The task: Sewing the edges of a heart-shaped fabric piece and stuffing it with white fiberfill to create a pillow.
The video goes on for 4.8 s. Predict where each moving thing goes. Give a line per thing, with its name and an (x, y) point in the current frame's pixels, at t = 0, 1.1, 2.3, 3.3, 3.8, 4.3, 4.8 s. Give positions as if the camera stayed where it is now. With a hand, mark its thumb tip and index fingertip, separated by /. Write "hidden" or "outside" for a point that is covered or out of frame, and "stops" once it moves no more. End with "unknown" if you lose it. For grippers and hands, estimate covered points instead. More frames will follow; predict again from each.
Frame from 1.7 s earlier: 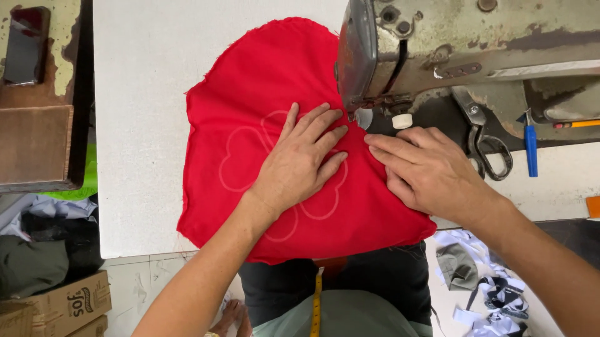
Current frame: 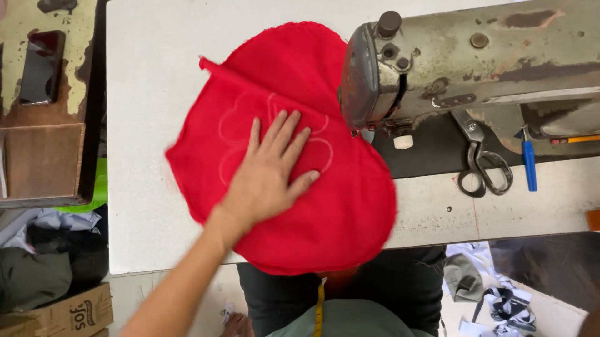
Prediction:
red heart-shaped fabric piece: (284, 145) (277, 117) (275, 115) (265, 117) (266, 112) (262, 117) (258, 121)
left hand: (318, 177)/(309, 131) (336, 149)/(338, 117) (324, 219)/(340, 178) (341, 202)/(342, 152) (333, 213)/(340, 169) (332, 206)/(340, 161) (342, 195)/(341, 147)

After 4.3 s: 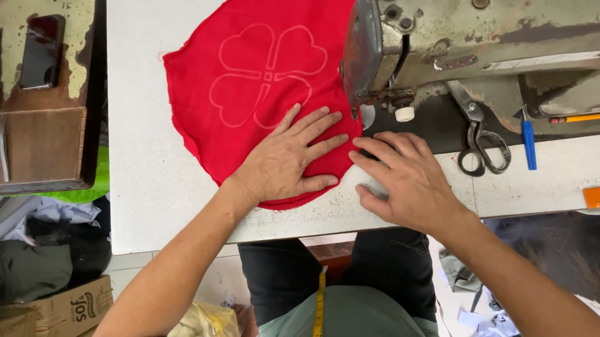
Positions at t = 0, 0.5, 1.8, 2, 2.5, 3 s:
red heart-shaped fabric piece: (268, 94) (264, 99) (258, 106) stops
left hand: (338, 183)/(346, 139) (347, 173)/(347, 125) (345, 174)/(336, 118) (347, 166)/(332, 114) (334, 193)/(341, 140) (340, 182)/(340, 126)
right hand: (359, 186)/(352, 158) (367, 164)/(359, 142) (365, 172)/(356, 150) (370, 164)/(358, 143) (354, 206)/(344, 178) (361, 189)/(349, 162)

